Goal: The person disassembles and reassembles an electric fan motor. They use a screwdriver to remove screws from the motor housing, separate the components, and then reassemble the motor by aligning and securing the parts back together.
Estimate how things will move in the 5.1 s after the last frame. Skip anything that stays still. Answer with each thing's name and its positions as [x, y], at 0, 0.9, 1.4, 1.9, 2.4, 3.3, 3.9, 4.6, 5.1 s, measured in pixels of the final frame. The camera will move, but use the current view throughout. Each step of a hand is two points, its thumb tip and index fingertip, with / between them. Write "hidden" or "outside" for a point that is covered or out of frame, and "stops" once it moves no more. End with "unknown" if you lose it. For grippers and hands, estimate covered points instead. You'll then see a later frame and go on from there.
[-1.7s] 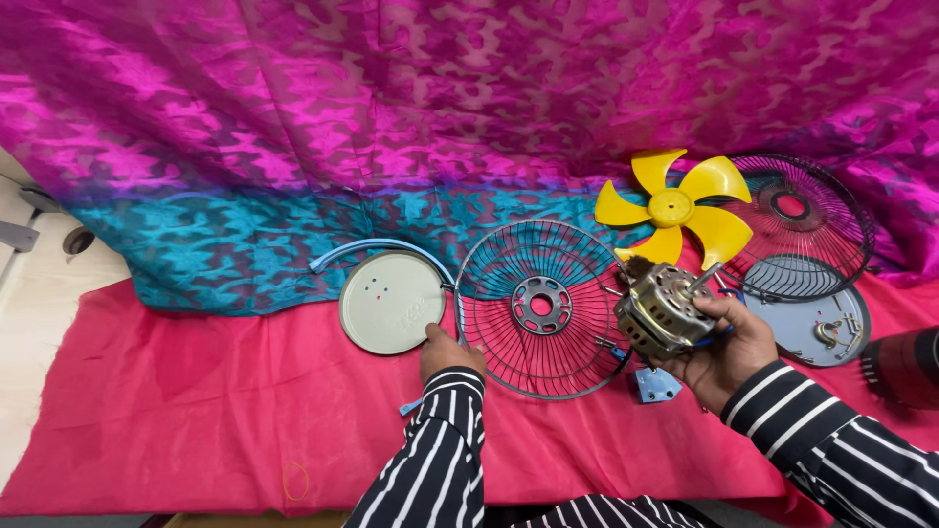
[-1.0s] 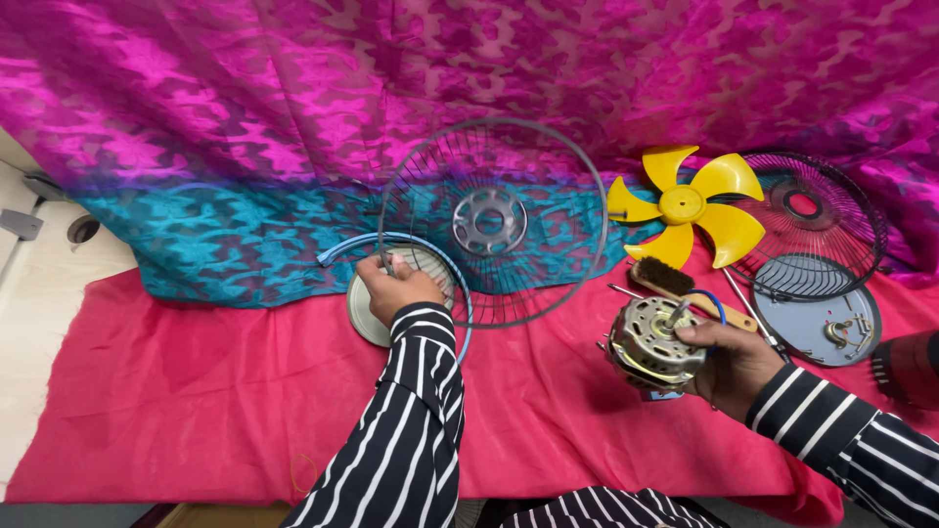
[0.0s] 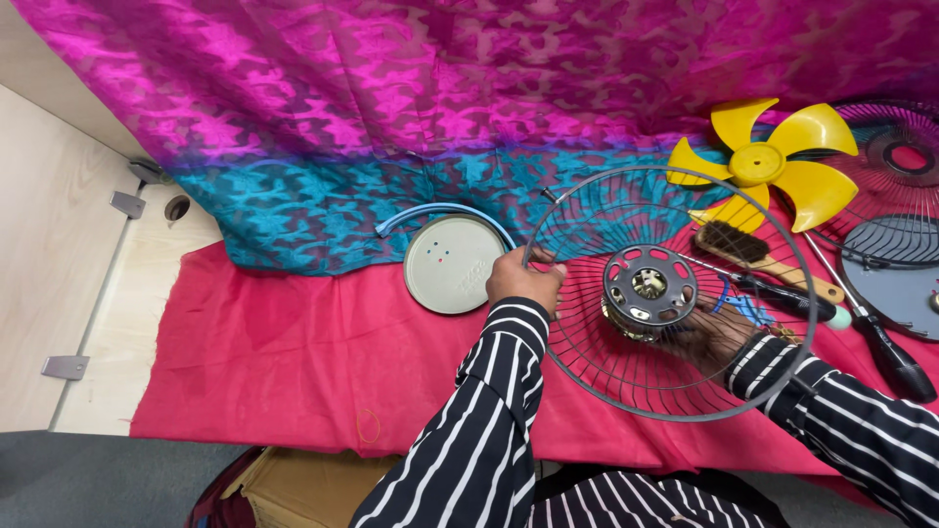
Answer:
grey wire fan grille with metal hub: [657, 290] [647, 318] [669, 319] [670, 323] [673, 330] [667, 319] [662, 311] [657, 315] [654, 317]
metal fan motor: [643, 299] [648, 318] [648, 318] [656, 322] [659, 324] [657, 317] [654, 312] stops
left hand: [564, 268]/[553, 262] [566, 301]/[552, 293] [577, 286]/[597, 295] [583, 310]/[595, 300] [591, 291]/[596, 277] [590, 277]/[586, 274] [586, 265]/[583, 271] [584, 260]/[582, 265] [579, 270]/[577, 274]
right hand: [659, 293]/[640, 286] [749, 310]/[723, 312] [739, 295]/[780, 239] [675, 335]/[670, 291] [678, 337]/[669, 310] [704, 316]/[691, 292] [701, 315]/[683, 288] [694, 321]/[677, 291] [686, 335]/[673, 297]

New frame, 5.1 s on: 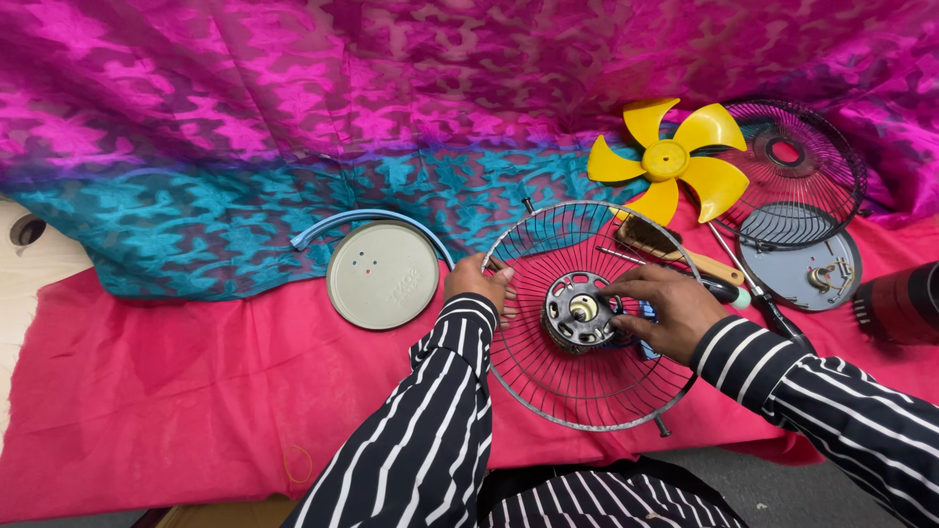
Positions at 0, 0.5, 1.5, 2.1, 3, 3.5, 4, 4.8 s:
grey wire fan grille with metal hub: [585, 311] [601, 306] [598, 311] [595, 310] [595, 311] [597, 311] [602, 315] [602, 320]
left hand: [511, 270]/[508, 274] [519, 266]/[519, 275] [523, 267]/[492, 265] [517, 263]/[497, 246] [512, 274]/[495, 262] [528, 270]/[492, 225] [511, 277]/[517, 228] [512, 282]/[522, 229]

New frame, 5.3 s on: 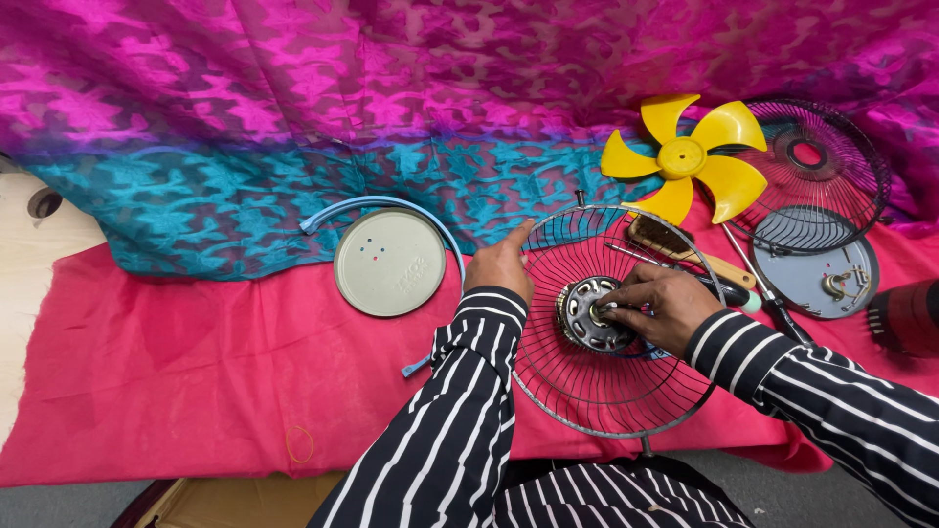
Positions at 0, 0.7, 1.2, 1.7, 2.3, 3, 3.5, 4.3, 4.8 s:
left hand: [515, 271]/[530, 220] [510, 264]/[513, 225] [498, 276]/[493, 235] [609, 296]/[589, 277] [597, 330]/[575, 300] [609, 309]/[601, 307] [597, 322]/[602, 314] [552, 280]/[538, 254] [500, 301]/[470, 272]
right hand: [615, 317]/[601, 303] [624, 309]/[605, 275] [679, 278]/[695, 235] [686, 288]/[693, 237] [688, 293]/[695, 251] [690, 293]/[701, 262] [692, 270]/[683, 229] [680, 268]/[671, 240] [633, 311]/[618, 270]

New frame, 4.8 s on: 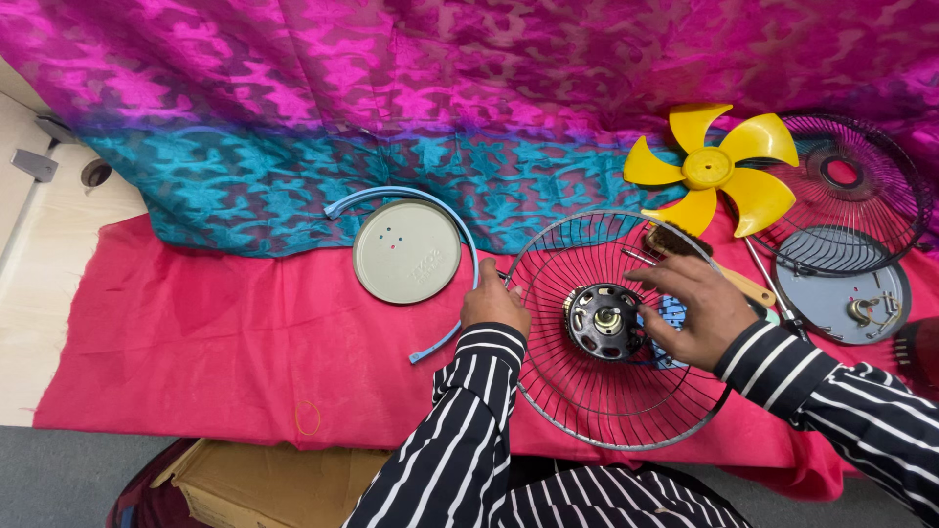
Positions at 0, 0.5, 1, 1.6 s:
left hand: [514, 295]/[487, 264] [512, 298]/[487, 268] [524, 279]/[500, 249] [523, 285]/[499, 252]
right hand: [646, 314]/[633, 273] [618, 333]/[606, 312] [625, 326]/[614, 306] [655, 291]/[632, 270]

